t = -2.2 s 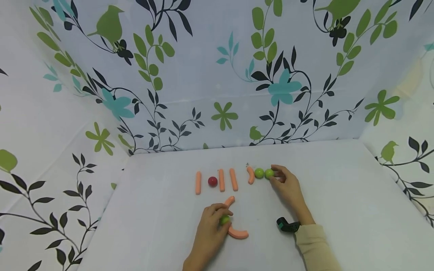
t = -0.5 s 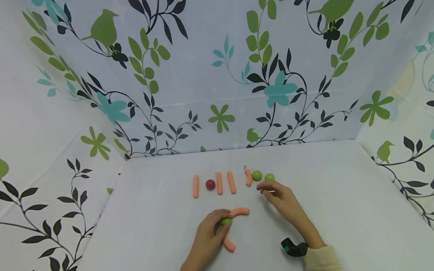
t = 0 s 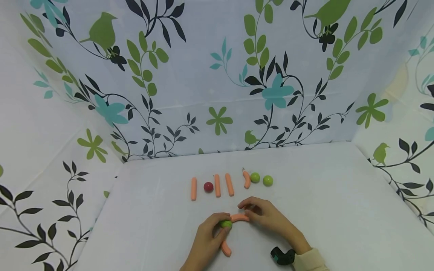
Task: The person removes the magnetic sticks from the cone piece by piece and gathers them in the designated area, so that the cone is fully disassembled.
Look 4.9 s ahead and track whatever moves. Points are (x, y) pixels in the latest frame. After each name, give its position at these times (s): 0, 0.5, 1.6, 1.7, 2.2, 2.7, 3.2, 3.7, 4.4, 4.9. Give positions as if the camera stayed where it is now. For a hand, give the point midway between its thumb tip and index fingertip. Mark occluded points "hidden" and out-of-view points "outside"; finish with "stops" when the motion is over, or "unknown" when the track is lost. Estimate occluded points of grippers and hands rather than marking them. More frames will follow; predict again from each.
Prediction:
green magnetic ball: (226, 224) (227, 224) (226, 225) (225, 225) (222, 224) (220, 223) (220, 222) (217, 221) (214, 219) (218, 219)
curved peach magnetic stick: (239, 218) (241, 217) (240, 217) (242, 215) (258, 204) (273, 201) (280, 196) (284, 195) (282, 193) (278, 187)
curved peach magnetic stick: (225, 248) (225, 247) (231, 247) (232, 246) (234, 241) (233, 238) (233, 236) (232, 232) (230, 226) (232, 227)
left hand: (227, 222) (227, 222) (226, 224) (225, 223) (225, 223) (223, 221) (223, 220) (220, 218) (216, 216) (220, 218)
right hand: (237, 209) (230, 218) (230, 216) (231, 213) (249, 203) (267, 198) (279, 193) (283, 189) (278, 191) (275, 186)

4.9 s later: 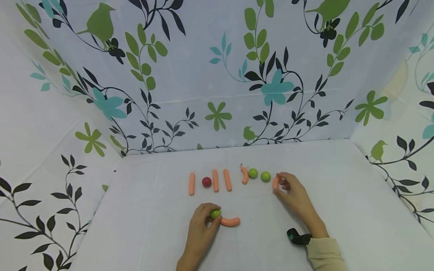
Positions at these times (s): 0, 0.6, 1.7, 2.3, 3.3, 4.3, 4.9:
green magnetic ball: (216, 214) (217, 214) (217, 213) (221, 217) (225, 221) (222, 223) (214, 213)
curved peach magnetic stick: (230, 222) (231, 221) (232, 220) (237, 223) (239, 227) stops
left hand: (217, 213) (218, 214) (217, 214) (222, 218) (227, 222) (224, 224) (216, 214)
right hand: (273, 182) (271, 180) (275, 179) (263, 195) (241, 222) (240, 229) (240, 228)

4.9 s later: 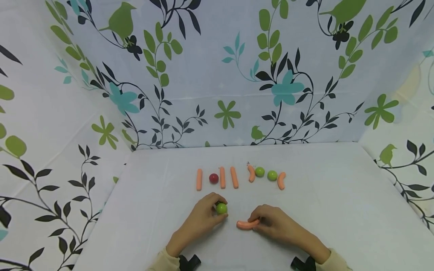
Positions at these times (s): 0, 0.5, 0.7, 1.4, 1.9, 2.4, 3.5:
green magnetic ball: (222, 209) (199, 189) (190, 184) (185, 183) (186, 185) (187, 182) (206, 178)
curved peach magnetic stick: (248, 226) (258, 210) (268, 199) (295, 178) (299, 180) stops
left hand: (223, 209) (200, 189) (191, 184) (185, 183) (184, 185) (186, 180) (204, 177)
right hand: (247, 224) (258, 210) (268, 200) (294, 180) (298, 182) stops

